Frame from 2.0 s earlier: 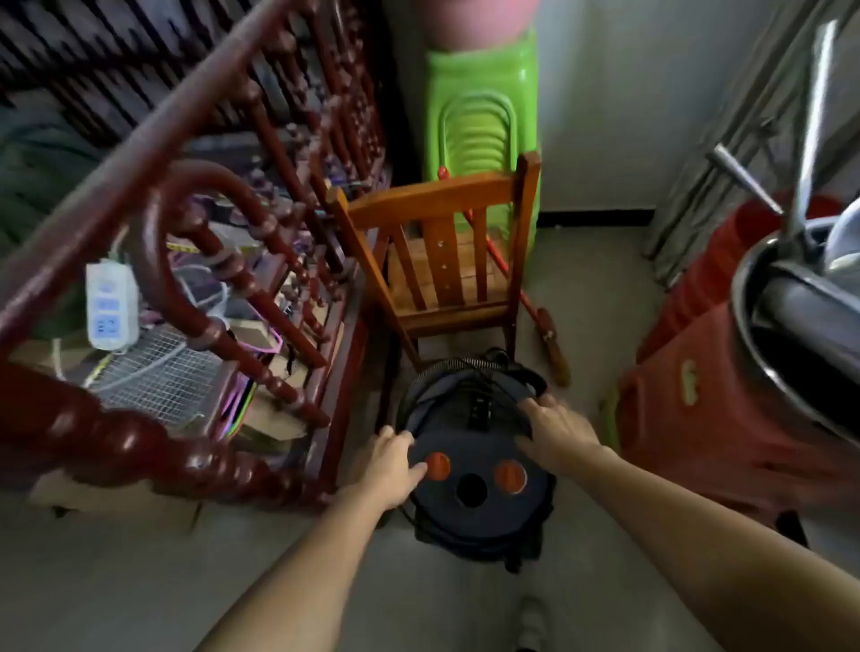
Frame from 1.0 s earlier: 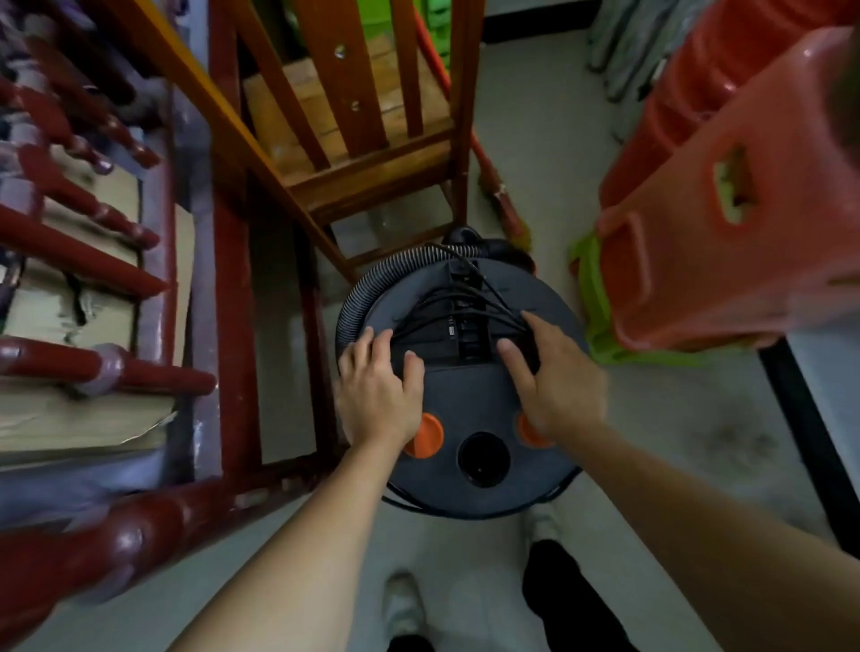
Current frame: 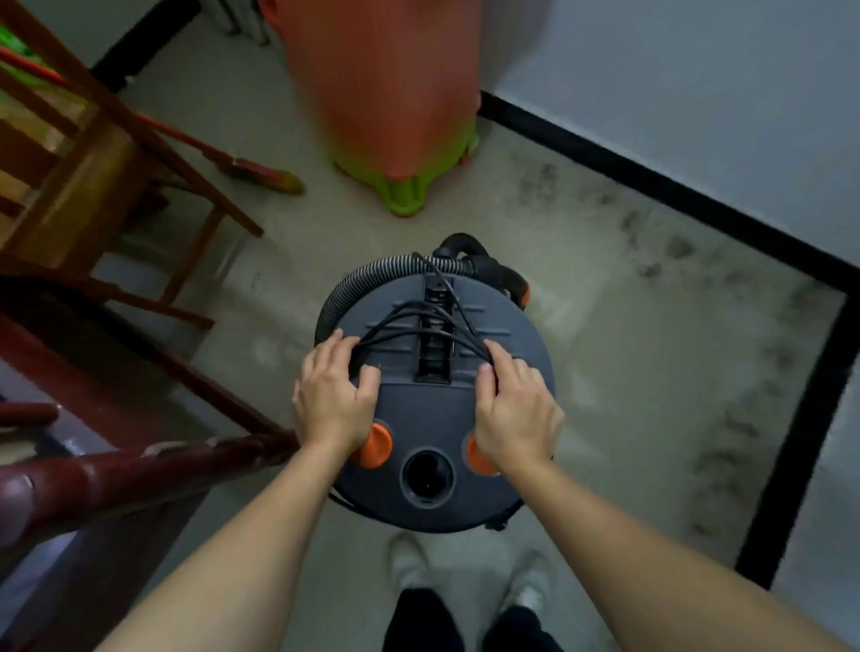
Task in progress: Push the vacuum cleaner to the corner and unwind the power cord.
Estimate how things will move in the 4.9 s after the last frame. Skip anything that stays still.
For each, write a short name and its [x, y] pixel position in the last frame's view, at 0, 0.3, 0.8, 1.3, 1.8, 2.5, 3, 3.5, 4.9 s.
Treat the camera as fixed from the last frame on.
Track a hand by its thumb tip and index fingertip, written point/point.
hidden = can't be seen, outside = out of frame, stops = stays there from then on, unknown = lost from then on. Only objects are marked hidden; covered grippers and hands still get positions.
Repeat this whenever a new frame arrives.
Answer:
gray canister vacuum cleaner: [433, 398] [441, 447] [397, 577] outside outside stops
black power cord with plug: [423, 320] [455, 392] [353, 600] outside outside outside hidden hidden hidden
ribbed vacuum hose with black and orange nozzle: [396, 265] [440, 313] [378, 438] [352, 543] [325, 577] stops
left hand: [368, 364]/[354, 335] [384, 416]/[376, 378] [294, 613]/[300, 542] outside outside outside unknown
right hand: [487, 365]/[488, 344] [507, 443]/[513, 416] [440, 615]/[455, 565] outside outside outside outside unknown

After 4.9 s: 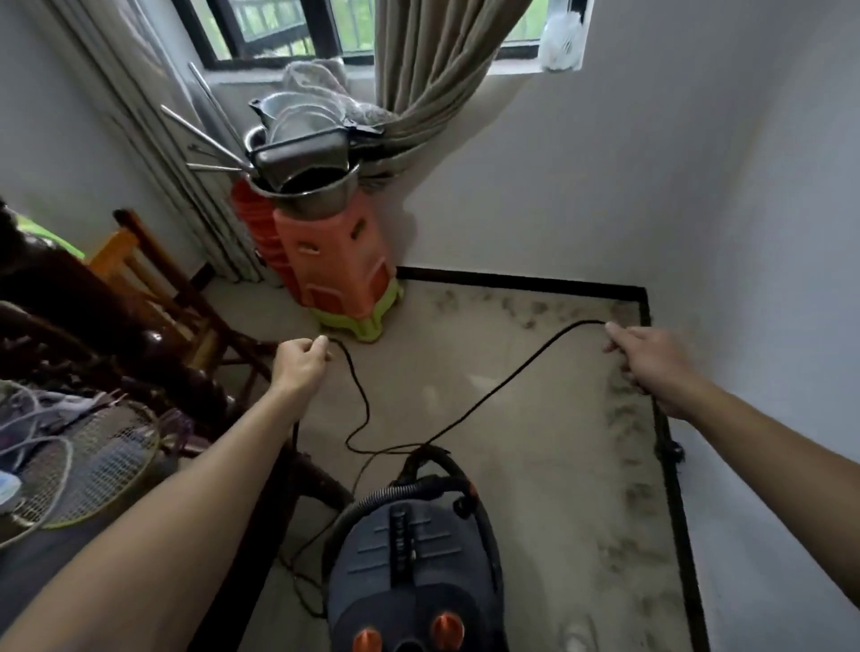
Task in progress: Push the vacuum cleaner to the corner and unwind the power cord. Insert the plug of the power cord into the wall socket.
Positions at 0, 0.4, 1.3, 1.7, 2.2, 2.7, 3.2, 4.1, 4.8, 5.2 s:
black power cord with plug: [450, 428] [458, 390] [508, 206] [542, 216] [583, 246] [599, 298] [595, 341] [599, 335] [549, 340] [510, 350]
left hand: [321, 335]/[330, 361] [347, 324]/[358, 342] [468, 170]/[465, 188] [517, 166]/[510, 175] [566, 190]/[558, 198] [585, 243]/[577, 248] [592, 294]/[586, 299] [594, 289]/[590, 291] [547, 289]/[544, 285] [492, 303]/[492, 304]
right hand: [608, 323]/[603, 352] [558, 276]/[560, 286] [590, 177]/[599, 189] [621, 194]/[619, 201] [640, 223]/[639, 221] [665, 282]/[661, 283] [675, 321]/[673, 325] [683, 324]/[679, 322] [604, 292]/[604, 286] [569, 303]/[565, 308]

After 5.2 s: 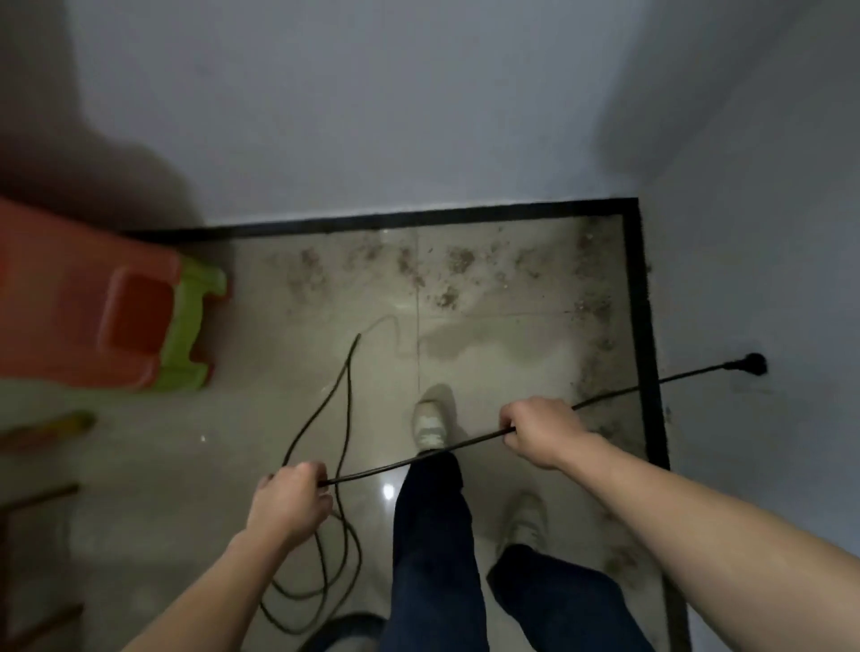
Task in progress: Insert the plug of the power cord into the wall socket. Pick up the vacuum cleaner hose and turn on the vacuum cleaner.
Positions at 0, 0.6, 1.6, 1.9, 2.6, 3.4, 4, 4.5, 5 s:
black power cord with plug: [410, 461] [337, 409] [405, 420] stops
ribbed vacuum hose with black and orange nozzle: [343, 628] [343, 628] outside outside outside outside outside outside outside
left hand: [326, 483]/[327, 483] outside outside outside outside outside outside outside outside
right hand: [509, 432]/[501, 430] [444, 637]/[437, 609] outside outside outside outside outside outside outside

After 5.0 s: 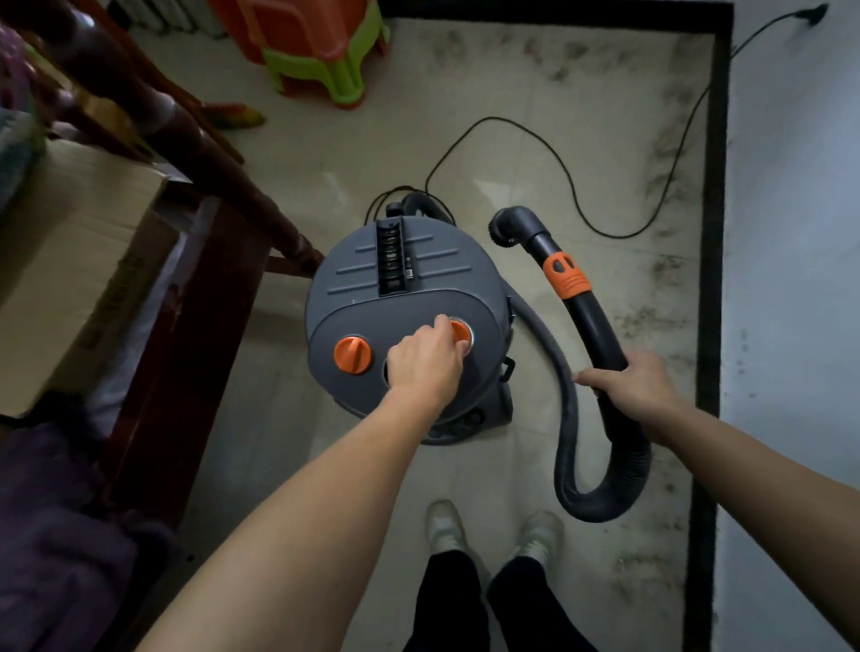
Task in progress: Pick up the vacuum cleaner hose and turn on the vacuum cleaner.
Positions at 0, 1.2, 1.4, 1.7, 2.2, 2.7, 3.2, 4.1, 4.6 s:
ribbed vacuum hose with black and orange nozzle: [628, 464] [740, 423] [732, 400] [746, 241] outside outside outside outside outside
left hand: [462, 335]/[440, 334] [453, 334]/[447, 331] [457, 332]/[445, 332] [542, 306]/[518, 293] [691, 136]/[636, 117] outside outside outside outside
right hand: [573, 378]/[594, 382] [660, 318]/[679, 324] [652, 297]/[673, 305] [713, 83]/[726, 81] outside outside outside outside outside

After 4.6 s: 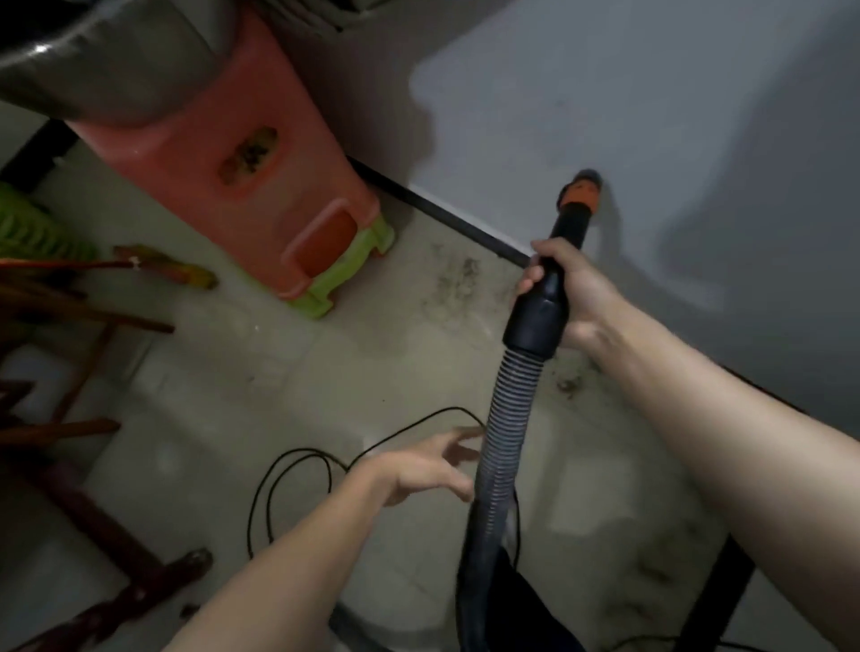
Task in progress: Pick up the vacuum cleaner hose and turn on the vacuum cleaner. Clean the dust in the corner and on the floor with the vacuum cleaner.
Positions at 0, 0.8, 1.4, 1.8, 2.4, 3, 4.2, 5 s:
ribbed vacuum hose with black and orange nozzle: [511, 403] [374, 373] [386, 410] [412, 408] [404, 356] [398, 329] [394, 382] [430, 361]
left hand: [475, 501]/[491, 442] [341, 429]/[334, 421] [331, 437]/[329, 421] [369, 434]/[367, 418] [389, 374]/[386, 361] [391, 357]/[387, 342] [363, 413]/[363, 395] [379, 381]/[382, 365]
right hand: [521, 246]/[542, 263] [388, 283]/[401, 288] [451, 352]/[474, 354] [466, 353]/[476, 353] [432, 299]/[439, 300] [410, 272]/[412, 270] [395, 325]/[397, 325] [455, 305]/[461, 299]

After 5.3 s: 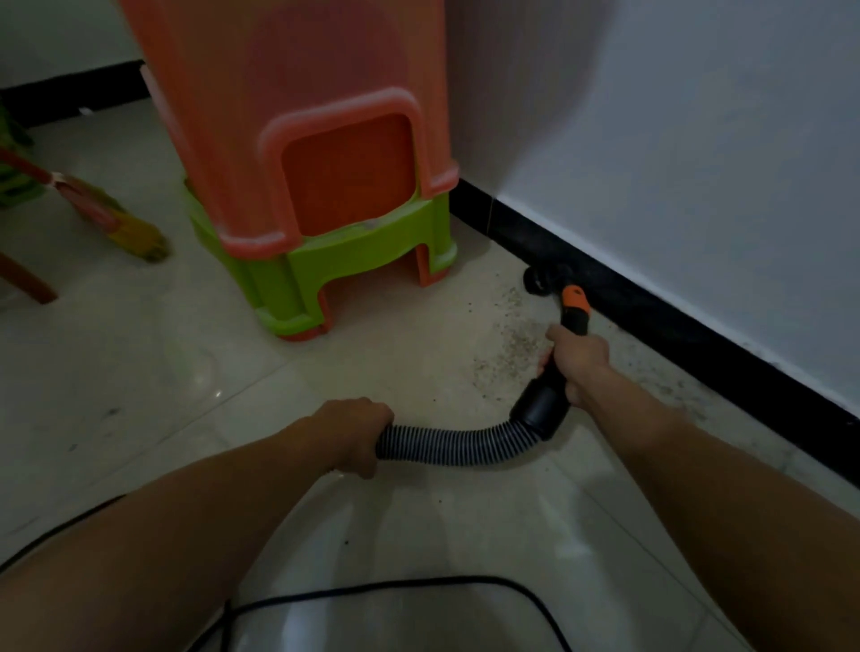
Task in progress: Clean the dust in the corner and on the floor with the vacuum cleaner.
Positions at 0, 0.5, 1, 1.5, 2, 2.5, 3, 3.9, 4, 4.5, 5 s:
ribbed vacuum hose with black and orange nozzle: [477, 446] [472, 465] [461, 483] [462, 488] [500, 497] [499, 507] [515, 525] [511, 537] [535, 517] [594, 618] [547, 603]
left hand: [370, 468]/[383, 435] [364, 464]/[380, 433] [344, 478]/[361, 446] [338, 486]/[360, 454] [381, 462]/[401, 437] [374, 469]/[397, 441] [379, 485]/[404, 462] [310, 472]/[334, 449] [330, 474]/[354, 445] [411, 464]/[431, 451] [375, 454]/[395, 441]
right hand: [546, 334]/[556, 336] [536, 350]/[539, 357] [519, 363]/[521, 370] [526, 367]/[531, 371] [609, 407]/[616, 410] [600, 412]/[604, 415] [589, 406]/[596, 402] [563, 397]/[570, 399] [630, 397]/[642, 400] [693, 481]/[700, 491] [601, 448]/[604, 445]

